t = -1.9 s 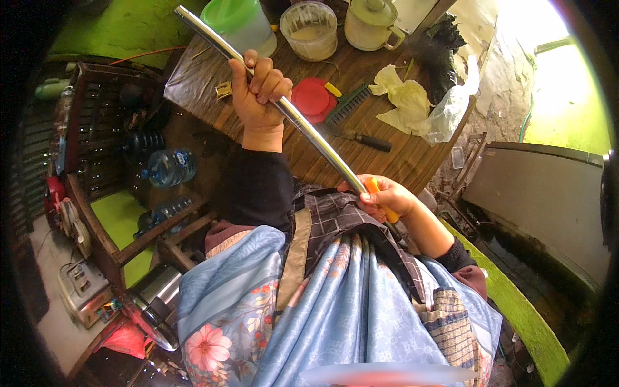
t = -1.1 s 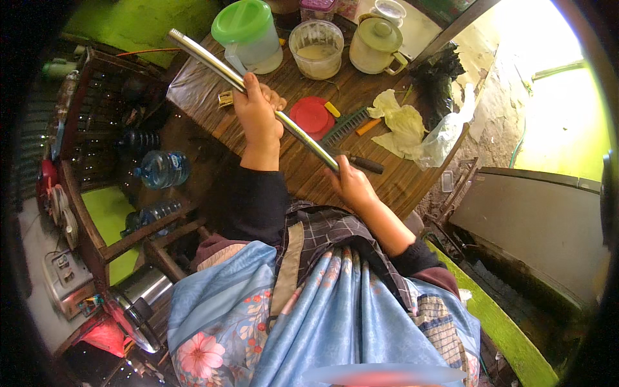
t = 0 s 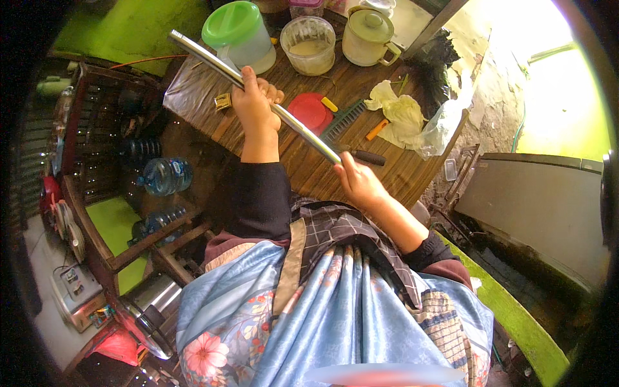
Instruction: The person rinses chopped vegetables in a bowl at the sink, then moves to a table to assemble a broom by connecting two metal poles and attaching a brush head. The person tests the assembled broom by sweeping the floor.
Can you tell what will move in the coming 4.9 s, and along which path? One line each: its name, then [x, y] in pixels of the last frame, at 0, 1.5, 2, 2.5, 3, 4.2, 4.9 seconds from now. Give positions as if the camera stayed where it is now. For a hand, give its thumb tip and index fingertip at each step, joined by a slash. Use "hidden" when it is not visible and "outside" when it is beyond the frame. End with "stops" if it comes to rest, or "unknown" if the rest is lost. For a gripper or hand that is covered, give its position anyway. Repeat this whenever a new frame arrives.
silver metal broom pole: [292, 122] [281, 139] [262, 135] [253, 139] [262, 139] [265, 133] [303, 132]
orange plastic end cap: [377, 129] [377, 129] [375, 132] [380, 136] [410, 132] [397, 151] hidden
left hand: [242, 66]/[252, 82] [225, 90]/[236, 98] [186, 121]/[197, 123] [185, 137]/[194, 137] [189, 133]/[198, 134] [193, 120]/[204, 125] [245, 82]/[261, 89]
right hand: [336, 167]/[343, 164] [330, 181]/[331, 196] [378, 130]/[384, 123] [380, 147]/[379, 130] [402, 146]/[403, 122] [415, 155]/[415, 146] [383, 217]/[379, 212]

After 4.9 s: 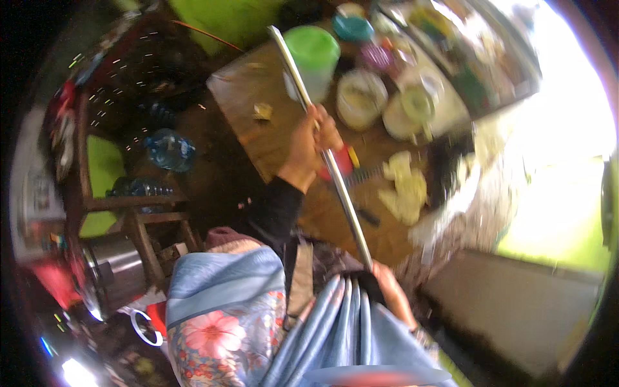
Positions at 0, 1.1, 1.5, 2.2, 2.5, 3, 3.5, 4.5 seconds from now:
silver metal broom pole: [334, 172] [408, 274] [408, 259] [410, 260] [404, 254] [415, 258] [407, 229] [374, 231]
orange plastic end cap: hidden hidden hidden hidden [434, 348] [459, 357] hidden hidden
green and yellow brush head: [361, 176] [361, 176] [367, 170] [371, 177] [368, 152] [369, 133] [380, 97] [351, 101]
left hand: [310, 108]/[320, 122] [344, 164]/[340, 164] [360, 160]/[346, 162] [374, 173]/[368, 165] [372, 172]/[375, 163] [366, 162]/[373, 159] [369, 138]/[368, 129] [372, 121]/[370, 134]
right hand: [368, 268]/[364, 263] [398, 301]/[401, 298] [403, 285]/[408, 279] [408, 287]/[414, 279] [413, 289]/[418, 280] [425, 292]/[428, 282] [412, 277]/[412, 271] [372, 275]/[374, 271]

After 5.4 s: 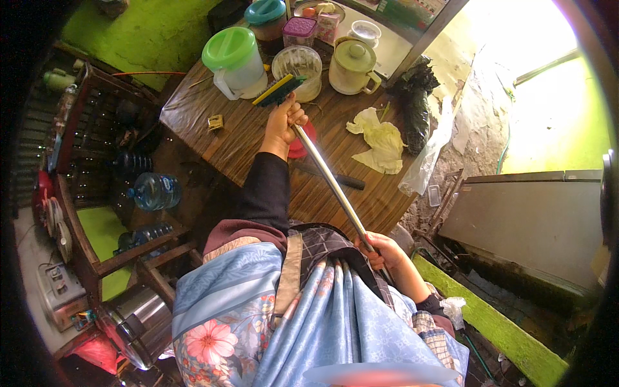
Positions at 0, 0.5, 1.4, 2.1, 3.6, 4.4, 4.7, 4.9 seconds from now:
silver metal broom pole: [344, 201] [351, 193] [341, 198] [323, 182] [313, 250] [250, 255] [265, 238] [272, 241]
orange plastic end cap: hidden hidden hidden hidden hidden hidden [393, 261] [392, 275]
green and yellow brush head: [279, 91] [268, 101] [261, 103] [243, 104] [185, 202] [138, 195] [130, 200] [138, 196]
left hand: [291, 93]/[287, 104] [278, 97]/[282, 105] [265, 99]/[277, 111] [252, 93]/[260, 105] [187, 199]/[203, 208] [135, 197]/[146, 209] [128, 193]/[136, 203] [138, 188]/[144, 198]
right hand: [370, 235]/[356, 242] [379, 230]/[382, 218] [376, 236]/[365, 235] [358, 225]/[356, 218] [377, 275]/[380, 262] [346, 288]/[349, 284] [384, 269]/[388, 256] [389, 281]/[388, 264]

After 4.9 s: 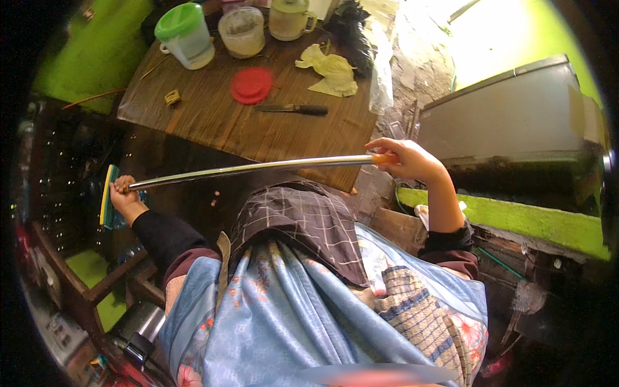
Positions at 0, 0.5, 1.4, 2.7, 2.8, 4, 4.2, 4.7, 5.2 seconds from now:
silver metal broom pole: [251, 168] [260, 171] [168, 151] [158, 139] [159, 134] [202, 144] [201, 144] [169, 162] [266, 164]
orange plastic end cap: [384, 159] [380, 168] [407, 172] [307, 103] [299, 99] [305, 93] [295, 106] [293, 127] [324, 102]
green and yellow brush head: [109, 196] [111, 189] [75, 191] hidden hidden [187, 248] stops
left hand: [108, 183]/[114, 189] [117, 180]/[126, 180] [92, 173]/[103, 173] [94, 130]/[106, 130] [91, 126]/[103, 126] [199, 125]/[187, 108] [207, 137]/[194, 120] [171, 160]/[160, 142] [278, 160]/[270, 146]
right hand: [384, 166]/[376, 148] [381, 176]/[385, 168] [401, 179]/[404, 177] [300, 115]/[299, 102] [289, 110]/[289, 94] [307, 102]/[296, 94] [293, 112]/[283, 103] [293, 138]/[286, 126] [313, 101]/[300, 90]

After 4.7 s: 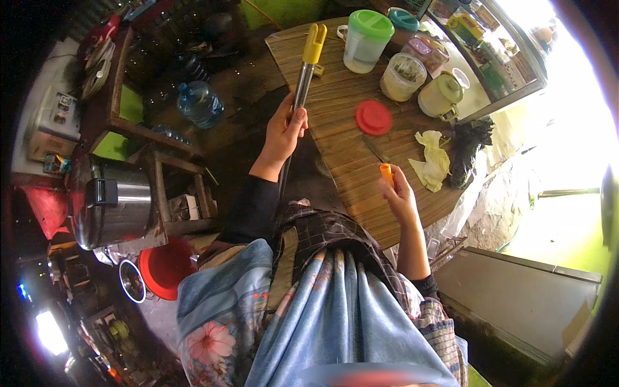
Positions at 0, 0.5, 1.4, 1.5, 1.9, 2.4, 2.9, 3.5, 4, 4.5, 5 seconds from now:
silver metal broom pole: [297, 108] [351, 179] [269, 133] [245, 118] [271, 144] [284, 154] [296, 167] [315, 160] [312, 161] [316, 148] [320, 163]
orange plastic end cap: [387, 174] [423, 177] [428, 195] [417, 190] [403, 188] [404, 201] [396, 218] [391, 226] [382, 245] hidden hidden
left hand: [303, 109]/[304, 90] [362, 185]/[364, 170] [245, 87]/[254, 81] [179, 94]/[197, 77] [150, 123]/[165, 105] [162, 121]/[179, 106] [170, 113]/[189, 101] [242, 98]/[256, 110] [253, 92]/[262, 106] [244, 67]/[259, 79] [280, 114]/[294, 129]
right hand: [380, 181]/[383, 169] [419, 169]/[416, 155] [431, 188]/[427, 177] [414, 188]/[413, 172] [396, 194]/[399, 178] [399, 207]/[401, 183] [395, 225]/[392, 203] [384, 230]/[388, 213] [375, 248]/[369, 236] [384, 242]/[390, 237] [374, 237]/[378, 224]

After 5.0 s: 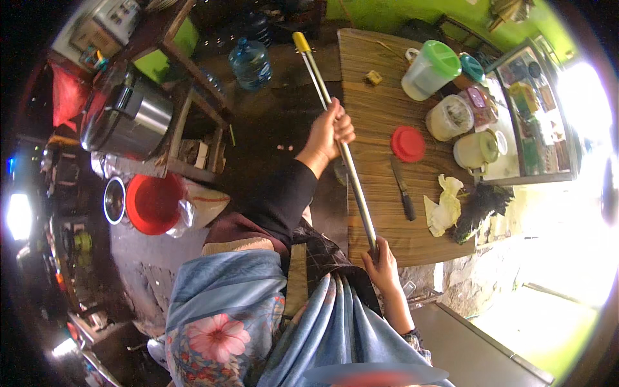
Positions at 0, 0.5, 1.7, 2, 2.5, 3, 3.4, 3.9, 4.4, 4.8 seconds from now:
silver metal broom pole: [347, 160] [311, 157] [328, 176] [325, 174] [323, 149] [319, 148] [371, 166] [385, 235] [393, 240] [399, 227]
green and yellow brush head: [233, 135] [233, 135] [232, 140] [232, 144] [245, 108] [253, 60] [335, 86] [403, 134] [432, 145] [438, 133]
left hand: [332, 98]/[337, 117] [309, 127]/[312, 141] [237, 149]/[226, 148] [238, 154]/[229, 155] [242, 115]/[251, 115] [245, 70]/[259, 61] [312, 89]/[321, 81] [390, 134]/[394, 128] [422, 142]/[424, 136] [428, 131]/[430, 120]
right hand: [367, 252]/[375, 242] [328, 226]/[327, 233] [320, 189]/[331, 191] [317, 184]/[329, 189] [308, 186]/[320, 186] [276, 195]/[286, 194] [333, 221]/[342, 216] [357, 284]/[355, 280] [365, 285]/[369, 282] [374, 273]/[382, 271]

